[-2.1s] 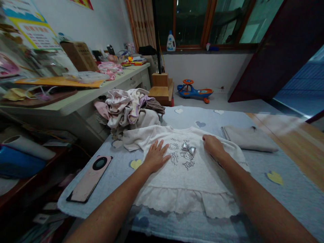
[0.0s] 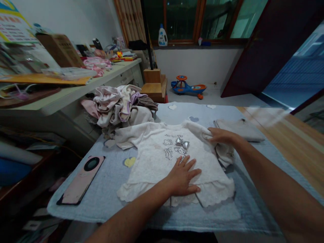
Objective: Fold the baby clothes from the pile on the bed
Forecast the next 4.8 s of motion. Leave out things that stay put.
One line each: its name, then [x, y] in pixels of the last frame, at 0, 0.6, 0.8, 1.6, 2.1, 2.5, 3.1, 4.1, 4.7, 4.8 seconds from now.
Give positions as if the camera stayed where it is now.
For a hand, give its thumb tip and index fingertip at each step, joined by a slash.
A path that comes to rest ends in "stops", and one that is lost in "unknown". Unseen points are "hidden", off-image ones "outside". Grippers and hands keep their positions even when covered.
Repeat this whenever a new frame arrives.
white baby top with ruffled hem: [175, 161] [172, 160] [167, 160] [168, 162] [162, 167] [170, 168] [172, 169] [178, 165] [181, 164] [180, 161]
left hand: [201, 193]/[202, 172] [193, 159]/[193, 151] [194, 160]/[189, 146] [147, 149]/[147, 145] [172, 144]/[165, 131] [160, 149]/[167, 136] [171, 169]/[174, 145] [152, 156]/[154, 152] [148, 155]/[155, 149] [146, 149]/[152, 144]
right hand: [211, 140]/[207, 136] [193, 141]/[187, 137] [187, 138]/[183, 132] [191, 151]/[190, 142] [176, 171]/[164, 159] [179, 139]/[177, 140] [168, 133]/[168, 133] [200, 142]/[197, 133] [195, 136]/[194, 133] [201, 131]/[202, 129]

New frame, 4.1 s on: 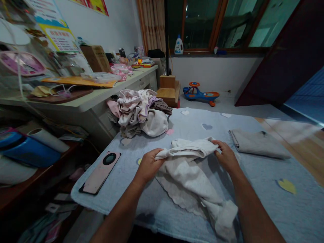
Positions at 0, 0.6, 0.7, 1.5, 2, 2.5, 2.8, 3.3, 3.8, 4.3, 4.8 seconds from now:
white baby top with ruffled hem: [191, 172] [194, 171] [195, 168] [186, 155] [188, 155] [196, 161] [192, 169] [185, 169] [179, 169] stops
left hand: [167, 159]/[169, 155] [163, 158]/[169, 153] [162, 151]/[167, 147] [161, 135]/[160, 127] [175, 164]/[172, 165] [156, 159]/[154, 149] [148, 177]/[153, 172] [157, 136]/[153, 132] [143, 134]/[143, 122] [169, 147]/[173, 142] [161, 128]/[161, 125]
right hand: [214, 151]/[211, 142] [210, 144]/[209, 141] [219, 140]/[219, 138] [221, 138]/[227, 135] [210, 155]/[210, 157] [246, 165]/[244, 157] [237, 189]/[233, 191] [209, 141]/[206, 138] [188, 146]/[190, 138] stops

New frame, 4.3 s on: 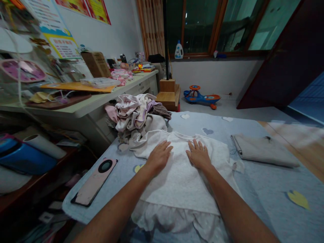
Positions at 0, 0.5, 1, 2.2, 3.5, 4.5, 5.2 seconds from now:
white baby top with ruffled hem: [180, 177] [179, 177] [178, 176] [178, 174] [186, 172] [179, 173] [195, 176]
left hand: [167, 154]/[171, 148] [159, 133]/[160, 129] [162, 143]/[164, 140] [154, 134]/[154, 133] [178, 142]/[176, 134] [169, 151]/[166, 141] [186, 157]/[184, 147]

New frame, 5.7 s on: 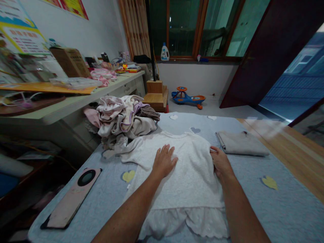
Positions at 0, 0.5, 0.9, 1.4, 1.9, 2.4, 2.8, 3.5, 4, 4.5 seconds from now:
white baby top with ruffled hem: [183, 175] [181, 175] [185, 178] [193, 178] [188, 174] [177, 170] [177, 170] [177, 170] [177, 170] [168, 176]
left hand: [176, 158]/[174, 148] [176, 158]/[174, 148] [176, 158]/[173, 148] [176, 158]/[173, 148] [176, 159]/[173, 148] [177, 159]/[174, 148] [175, 152]/[173, 146] [165, 140]/[163, 135] [162, 157]/[159, 147] [134, 157]/[136, 158]
right hand: [207, 153]/[208, 147] [193, 158]/[196, 151] [212, 148]/[214, 147] [217, 148]/[218, 145] [220, 141]/[216, 139] [190, 143]/[194, 137] [192, 142]/[193, 137] [190, 143]/[195, 136] [183, 146]/[185, 139] [183, 146]/[185, 139]

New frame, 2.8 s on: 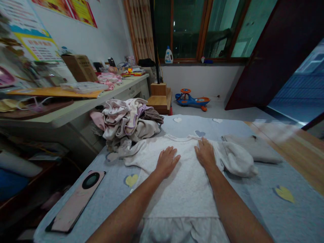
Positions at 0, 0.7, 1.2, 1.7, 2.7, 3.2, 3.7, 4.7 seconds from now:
white baby top with ruffled hem: [183, 181] [183, 181] [183, 181] [172, 185] [179, 183] [183, 181] stops
left hand: [179, 156]/[176, 149] [168, 144]/[166, 138] [166, 161]/[163, 150] [137, 161]/[139, 161] [140, 164]/[138, 162] [135, 158]/[130, 155] [147, 155]/[152, 151] [162, 159]/[163, 151]
right hand: [196, 146]/[198, 140] [195, 147]/[200, 140] [187, 150]/[189, 142] [187, 150]/[189, 143] [144, 178]/[142, 166] [140, 188]/[139, 170] [152, 170]/[147, 168] [165, 160]/[169, 149]

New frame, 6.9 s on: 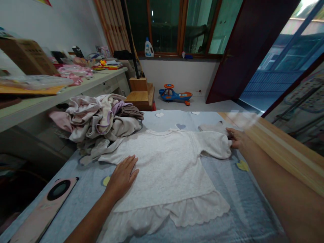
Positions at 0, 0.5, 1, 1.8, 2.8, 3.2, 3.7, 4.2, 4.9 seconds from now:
folded gray garment: hidden hidden [218, 115] [213, 122] stops

